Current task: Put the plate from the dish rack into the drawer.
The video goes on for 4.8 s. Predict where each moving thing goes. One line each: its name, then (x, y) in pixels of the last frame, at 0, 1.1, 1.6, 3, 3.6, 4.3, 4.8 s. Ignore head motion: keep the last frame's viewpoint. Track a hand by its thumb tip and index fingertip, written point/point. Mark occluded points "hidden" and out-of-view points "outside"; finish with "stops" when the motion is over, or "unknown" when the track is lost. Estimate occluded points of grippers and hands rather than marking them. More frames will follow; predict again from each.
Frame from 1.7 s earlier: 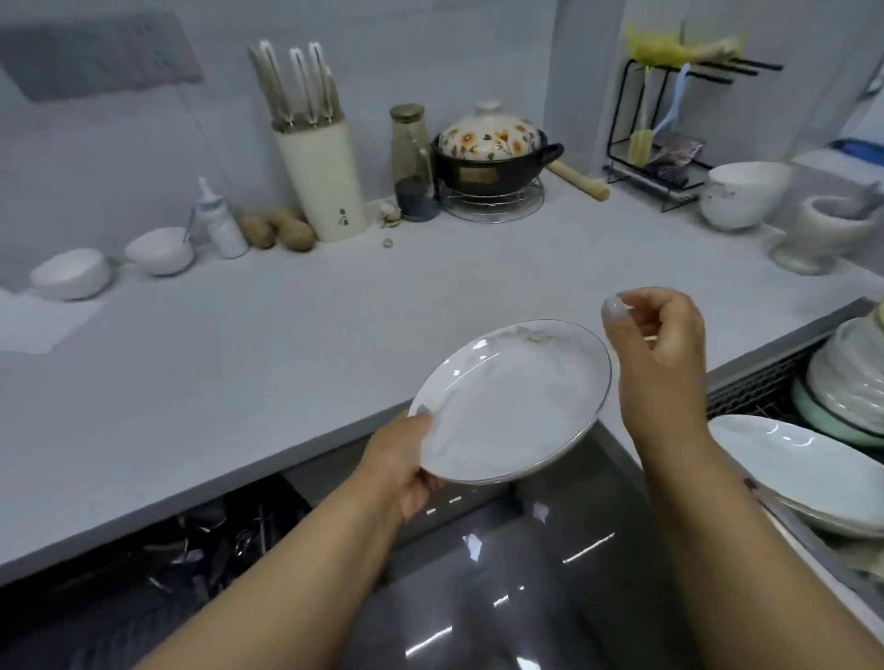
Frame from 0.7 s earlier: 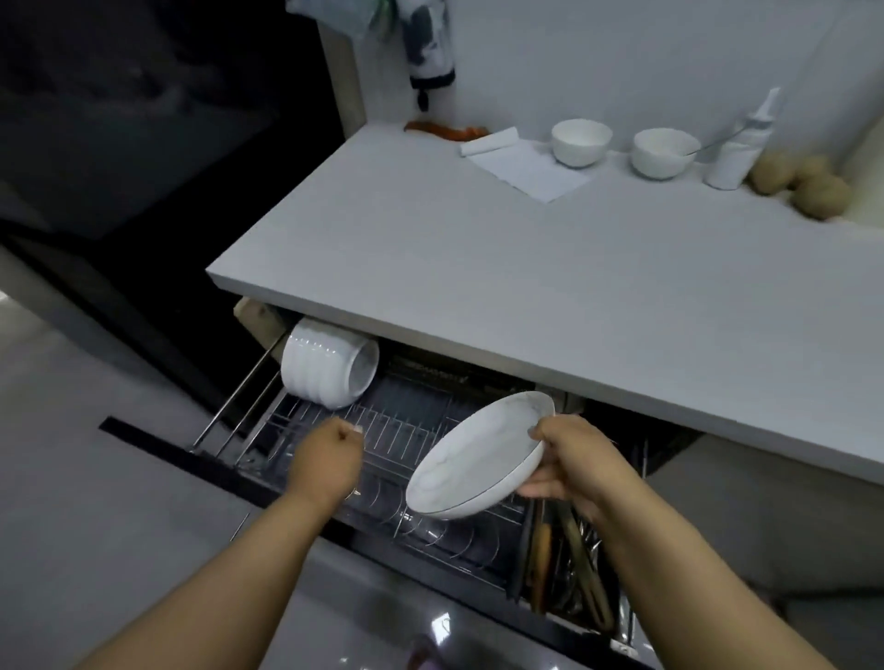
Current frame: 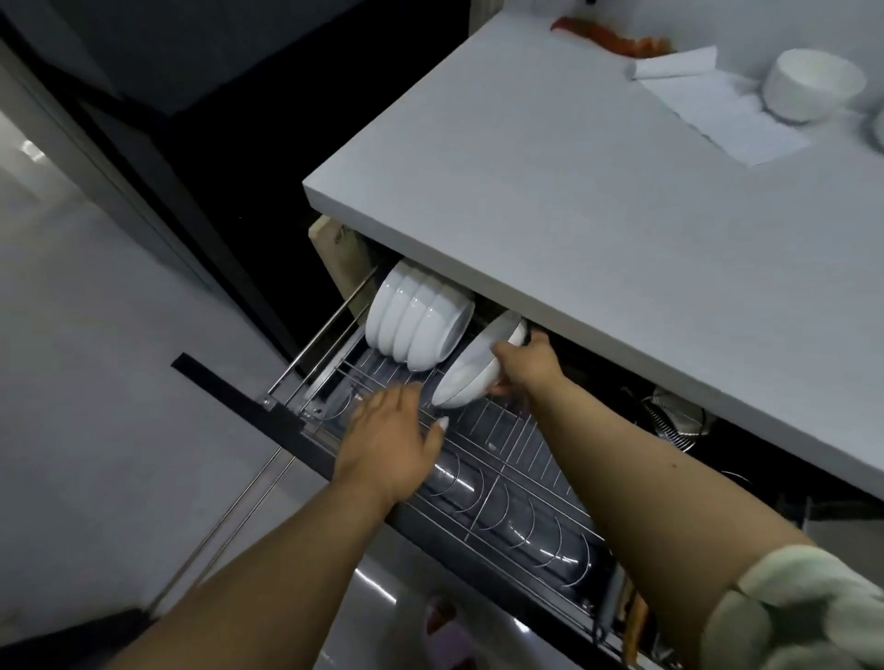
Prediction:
white gold-rimmed plate: (478, 361) (444, 344) (452, 338) stops
left hand: (441, 412)/(417, 376) (435, 417)/(418, 386) (435, 416)/(415, 391) outside outside unknown
right hand: (491, 346)/(513, 335) (438, 298)/(448, 324) (466, 348)/(469, 365) outside unknown

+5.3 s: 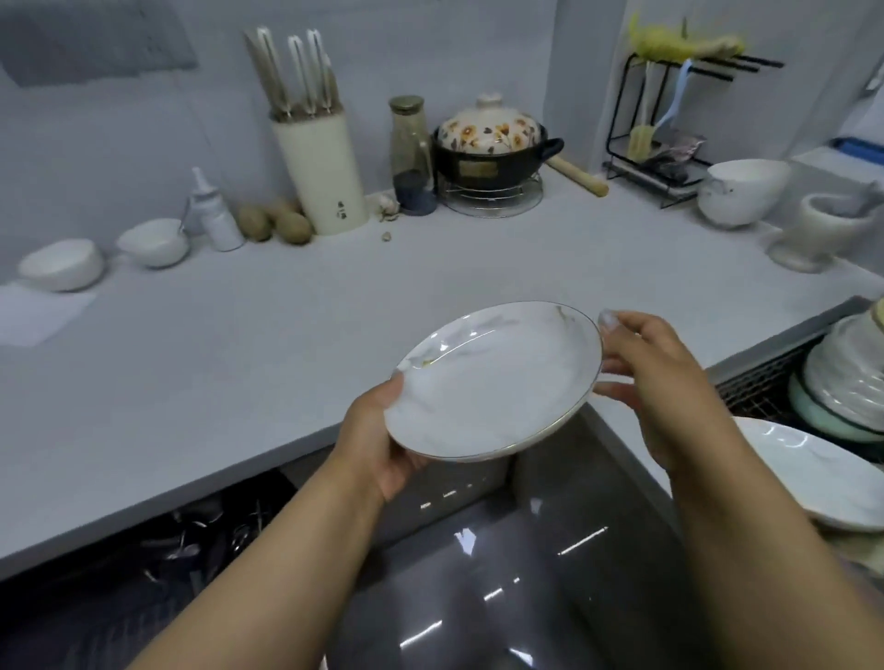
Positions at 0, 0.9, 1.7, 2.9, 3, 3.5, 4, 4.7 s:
white gold-rimmed plate: (495, 381) outside outside outside outside outside stops
left hand: (408, 373)/(437, 368) outside outside outside outside outside outside (137, 554)/(142, 517)
right hand: (600, 312)/(592, 317) (13, 583)/(17, 583) outside outside outside outside outside (149, 483)/(159, 500)

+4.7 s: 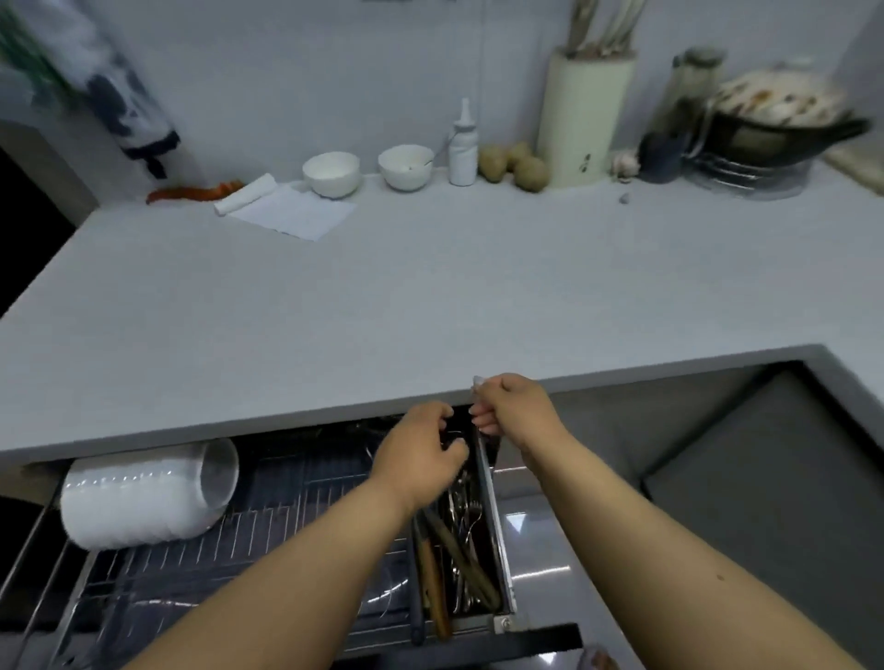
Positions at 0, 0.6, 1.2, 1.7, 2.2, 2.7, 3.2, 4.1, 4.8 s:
white gold-rimmed plate: hidden outside outside outside outside outside (747, 367) (248, 536) (192, 491)
left hand: (463, 434)/(454, 405) (819, 436)/(805, 401) outside outside outside outside (630, 341)/(649, 349) (116, 577)/(124, 580) (138, 580)/(126, 576)
right hand: (475, 378)/(474, 395) outside outside outside outside outside (865, 338)/(805, 329) (292, 498)/(296, 488) (207, 469)/(226, 460)

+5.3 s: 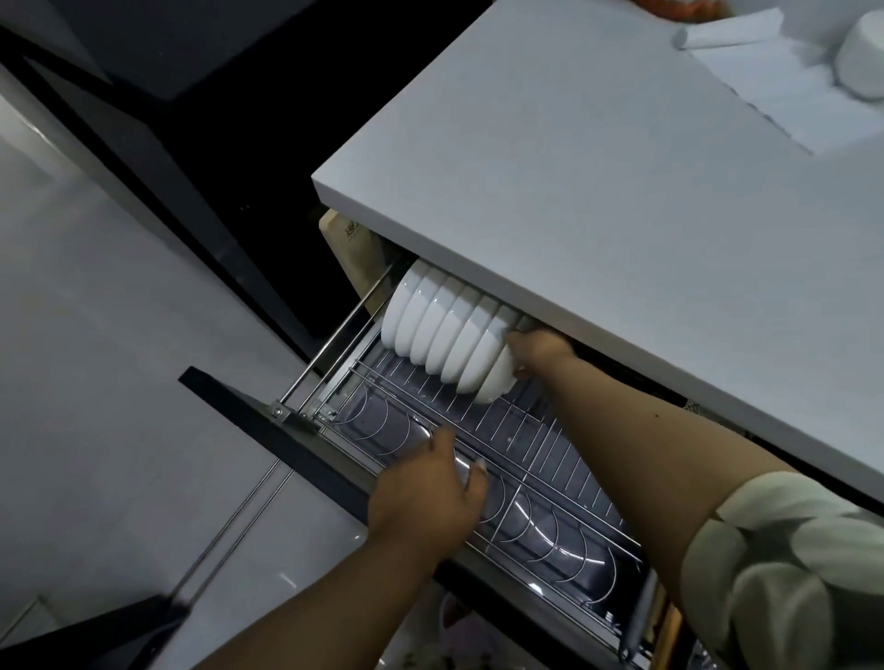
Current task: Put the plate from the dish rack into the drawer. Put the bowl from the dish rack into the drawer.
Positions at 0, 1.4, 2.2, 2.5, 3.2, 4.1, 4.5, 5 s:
left hand: (480, 455)/(458, 425) (755, 548)/(739, 560) outside unknown
right hand: (501, 327)/(508, 338) (830, 572)/(834, 597) outside unknown

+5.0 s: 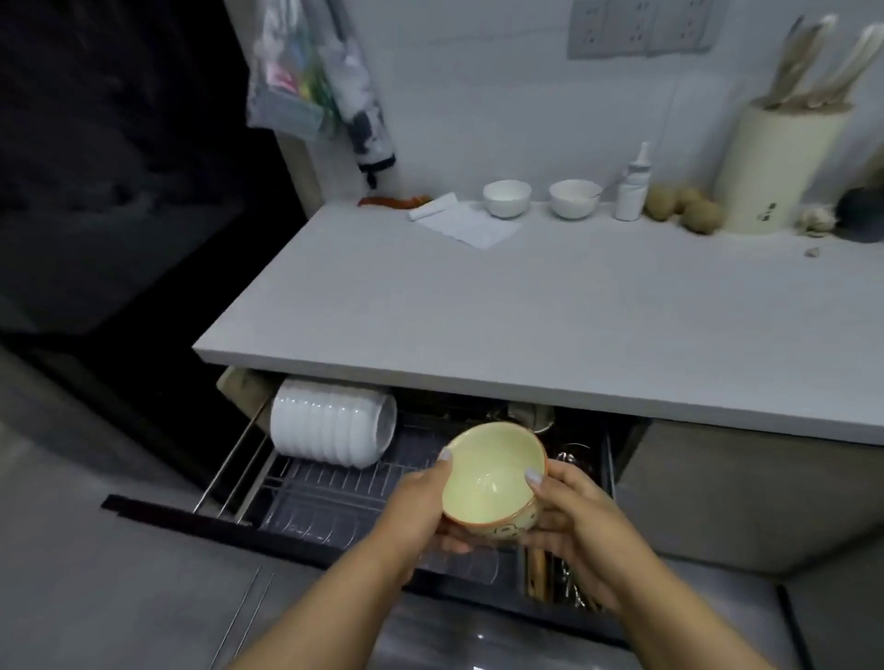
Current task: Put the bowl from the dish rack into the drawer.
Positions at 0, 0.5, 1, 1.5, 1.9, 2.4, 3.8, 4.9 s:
yellow bowl with brown rim: (493, 478) (330, 479) (277, 486) (266, 510) stops
left hand: (450, 450)/(468, 481) (206, 495)/(218, 517) (200, 466)/(184, 445) (198, 459)/(191, 449) (202, 463)/(194, 455) (204, 463)/(191, 453) (662, 460)/(648, 434) outside
right hand: (524, 482)/(519, 467) (340, 460)/(354, 465) (272, 474)/(287, 477) (241, 491)/(293, 480) (233, 497)/(293, 481) (268, 483)/(275, 494) (729, 479)/(730, 488) outside

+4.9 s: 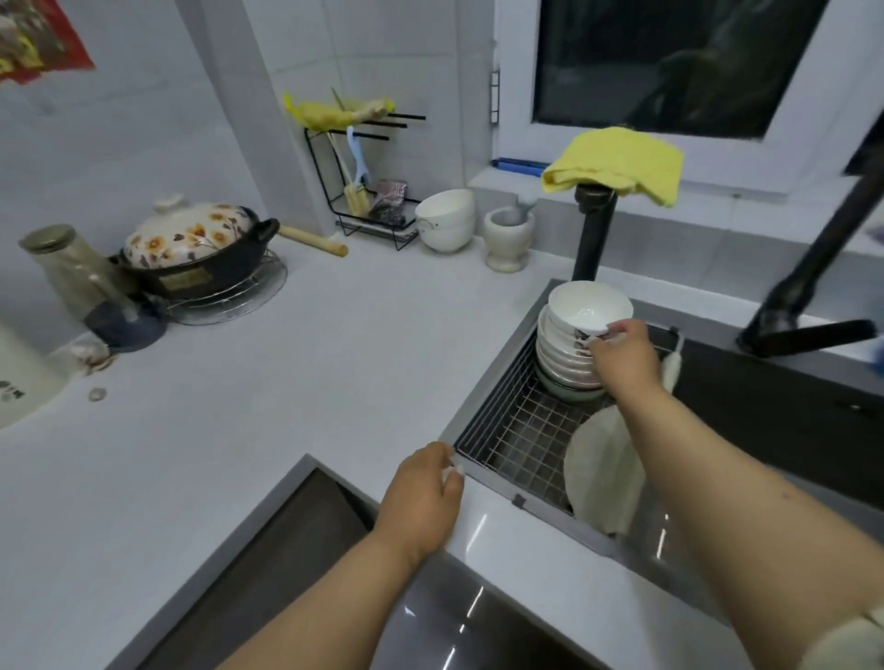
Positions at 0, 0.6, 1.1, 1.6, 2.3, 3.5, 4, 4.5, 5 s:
white bowl with cartoon print: (590, 311) (591, 295) (431, 358) (174, 608) hidden hidden hidden hidden hidden
left hand: (459, 461)/(456, 446) (466, 424)/(467, 414) (354, 374)/(382, 382) (111, 602)/(167, 566) unknown
right hand: (595, 339)/(606, 326) (583, 317)/(586, 323) (441, 409)/(455, 408) (210, 660)/(202, 599) outside unknown

